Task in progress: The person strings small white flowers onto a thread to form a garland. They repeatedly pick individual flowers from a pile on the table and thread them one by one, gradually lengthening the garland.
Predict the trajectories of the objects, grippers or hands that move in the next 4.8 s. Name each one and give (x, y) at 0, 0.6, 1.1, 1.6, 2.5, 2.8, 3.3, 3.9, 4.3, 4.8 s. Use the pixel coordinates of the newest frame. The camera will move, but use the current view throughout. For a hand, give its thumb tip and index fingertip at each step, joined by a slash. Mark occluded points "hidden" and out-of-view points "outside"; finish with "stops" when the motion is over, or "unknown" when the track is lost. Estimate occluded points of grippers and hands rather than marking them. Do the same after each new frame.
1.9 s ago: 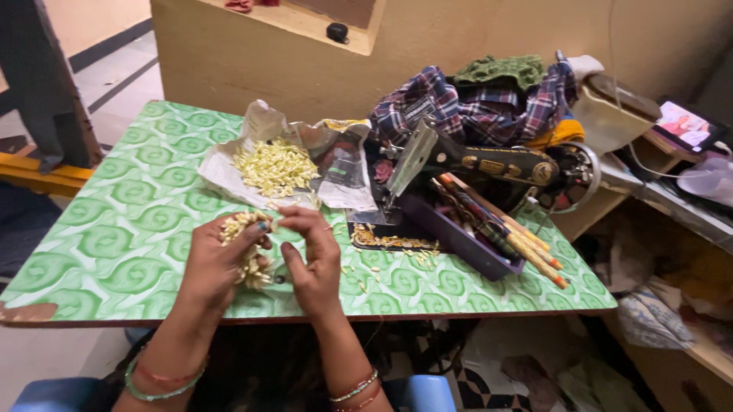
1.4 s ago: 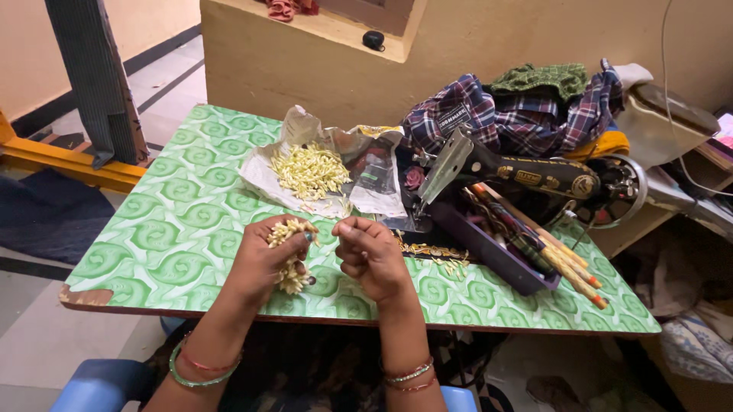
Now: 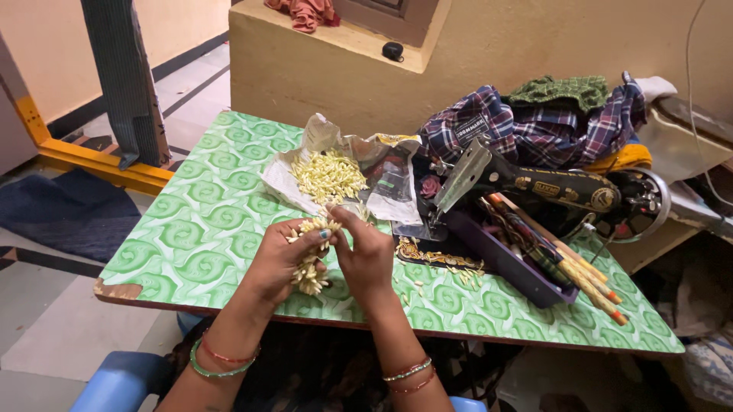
left hand: (321, 233)/(329, 232) (321, 233)/(332, 233) (320, 231)/(332, 232) (324, 233)/(331, 235) (324, 237)/(329, 237) (326, 241)/(329, 231) (305, 245)/(339, 222) (316, 235)/(332, 231) (314, 225)/(324, 222) (317, 229)/(321, 219)
right hand: (332, 228)/(331, 204) (336, 230)/(339, 211) (339, 225)/(338, 205) (338, 227)/(336, 209) (338, 229)/(330, 213) (338, 234)/(327, 219) (338, 248)/(322, 238) (344, 248)/(321, 242) (345, 235)/(342, 218) (421, 294)/(410, 284)

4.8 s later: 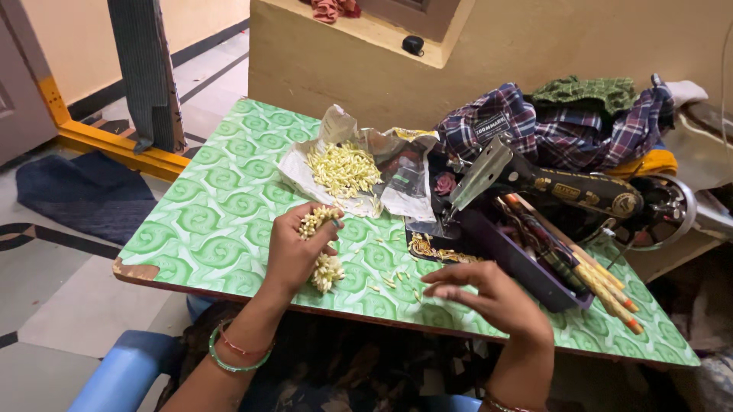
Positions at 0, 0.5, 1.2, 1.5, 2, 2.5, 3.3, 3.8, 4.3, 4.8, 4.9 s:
white flower garland on thread: (323, 250) (326, 253) (312, 274) (293, 304) (255, 273) (316, 241) (327, 247) (320, 241) (320, 251) (323, 253) (324, 255)
small white flower bud: hidden hidden hidden hidden hidden hidden hidden hidden (384, 252) (362, 247) (360, 246)
left hand: (337, 223)/(340, 214) (344, 229)/(345, 224) (350, 252)/(352, 252) (310, 313)/(315, 315) (273, 284)/(273, 281) (335, 218)/(339, 224) (354, 233)/(350, 238) (350, 225)/(348, 232) (351, 231)/(358, 239) (354, 239)/(363, 243) (354, 242)/(364, 242)
right hand: (438, 294)/(426, 283) (393, 276)/(401, 271) (400, 270)/(389, 252) (396, 310)/(390, 287) (377, 318)/(377, 310) (426, 281)/(427, 272) (407, 237)/(405, 227) (399, 248)/(410, 252) (394, 249)/(390, 248) (367, 257)/(372, 253) (365, 256)/(371, 251)

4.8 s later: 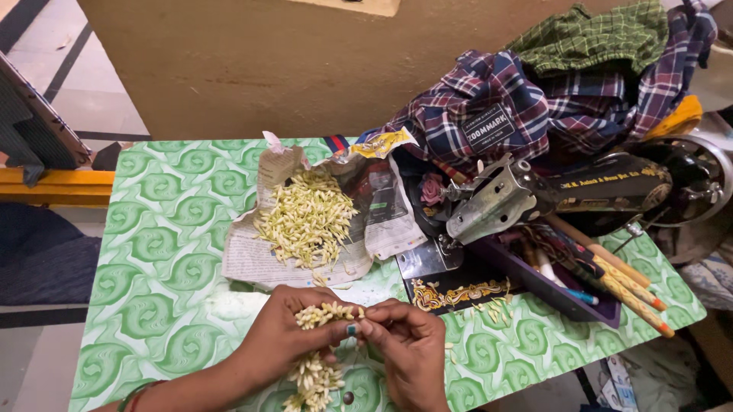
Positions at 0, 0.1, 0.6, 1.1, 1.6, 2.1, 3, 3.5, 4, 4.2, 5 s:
white flower garland on thread: (314, 360) (316, 363) (306, 338) (301, 335) (301, 335) (300, 337) (306, 345) (313, 348) (315, 352) (318, 352) (321, 346)
small white flower bud: hidden hidden hidden hidden hidden (354, 280) (370, 309) (351, 308) (351, 311) (349, 306) hidden
left hand: (348, 326)/(358, 319) (349, 329)/(359, 319) (326, 282)/(332, 288) (331, 286)/(337, 287) (328, 283)/(335, 283) (332, 289)/(338, 294) (335, 298)/(346, 294) (339, 309)/(351, 307) (343, 314)/(354, 312) (341, 313)/(351, 306) (338, 308)/(348, 304)
right hand: (367, 326)/(371, 318) (365, 330)/(371, 322) (386, 295)/(380, 285) (363, 288)/(357, 280) (332, 282)/(323, 267) (362, 279)/(369, 270) (375, 317)/(381, 291) (358, 319)/(362, 305) (358, 321)/(369, 323) (355, 323)/(361, 314) (355, 352)/(352, 360)

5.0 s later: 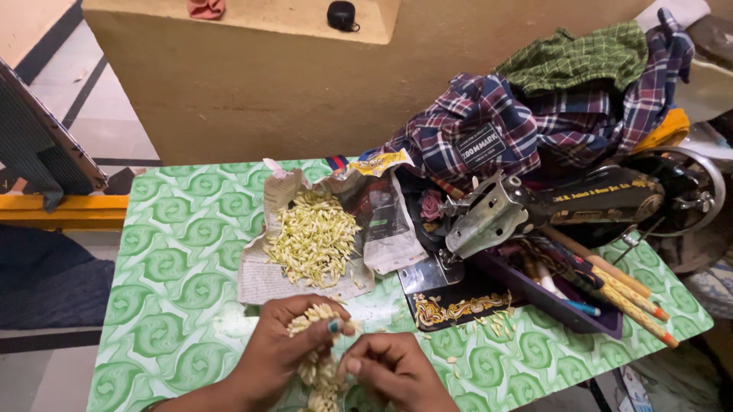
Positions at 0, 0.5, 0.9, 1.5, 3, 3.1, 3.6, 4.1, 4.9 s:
white flower garland on thread: (317, 362) (315, 360) (319, 368) (317, 367) (323, 391) (325, 390) (317, 379) (318, 379) (304, 340)
left hand: (333, 324)/(344, 319) (343, 327)/(354, 322) (346, 344)/(335, 332) (346, 343)/(349, 333) (335, 364)/(346, 355) (335, 362)/(345, 353) (324, 352)/(332, 342) (327, 353)/(335, 344) (322, 345)/(328, 334)
right hand: (352, 367)/(349, 375) (393, 314)/(393, 316) (393, 310)/(403, 297) (364, 355)/(345, 340) (479, 335)/(484, 331) (470, 332)/(473, 328) (517, 337)/(517, 328) (507, 363)/(511, 356) (504, 374)/(504, 355)

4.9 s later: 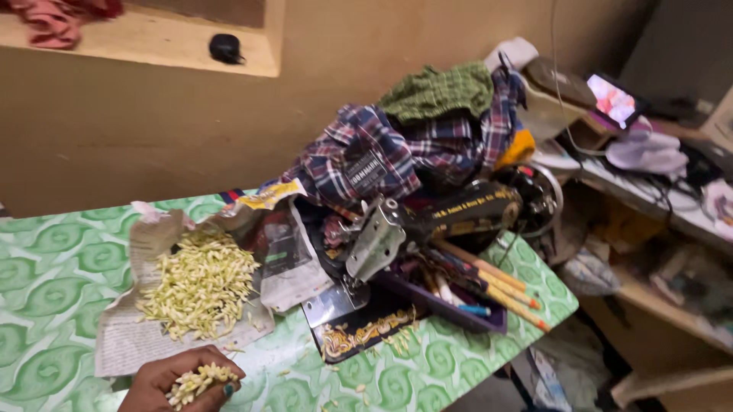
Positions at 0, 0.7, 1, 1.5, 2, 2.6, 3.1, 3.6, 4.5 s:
white flower garland on thread: (199, 387) (191, 407) outside (189, 410) (183, 401) outside outside outside outside
small white flower bud: hidden hidden hidden hidden hidden hidden hidden (350, 376) (327, 393)
left hand: (222, 390)/(229, 375) (201, 354)/(214, 348) (200, 356)/(208, 351) (207, 372)/(214, 364) (199, 375)/(205, 363) (194, 381)/(203, 374) (206, 395)/(219, 388) (208, 398)/(221, 391) (212, 403)/(226, 396)
right hand: (401, 388)/(401, 369) (271, 348)/(254, 326) (227, 315)/(224, 313) (285, 378)/(281, 363) (362, 401)/(358, 390) outside (386, 409)/(374, 398) (359, 378)/(361, 373) (336, 395)/(338, 392)

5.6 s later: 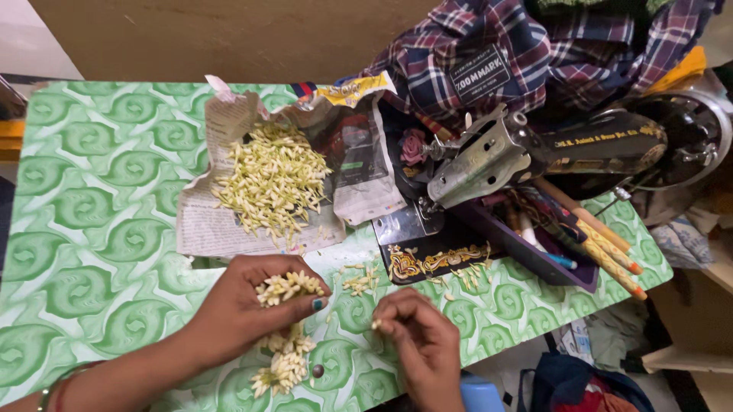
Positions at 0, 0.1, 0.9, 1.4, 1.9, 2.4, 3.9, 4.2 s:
small white flower bud: hidden hidden hidden (406, 296) (372, 290) (328, 293) hidden hidden
left hand: (314, 306)/(320, 302) (318, 303)/(332, 295) (312, 296)/(313, 298) (310, 295)/(312, 299) (321, 302)/(325, 303) (315, 296)/(322, 298) (308, 287)/(310, 283) (309, 287)/(311, 284)
right hand: (382, 322)/(385, 321) (377, 325)/(377, 320) (402, 280)/(398, 271) (413, 301)/(417, 297) (388, 300)/(391, 294) (335, 308)/(338, 300) (351, 277)/(342, 270) (350, 277)/(345, 269)

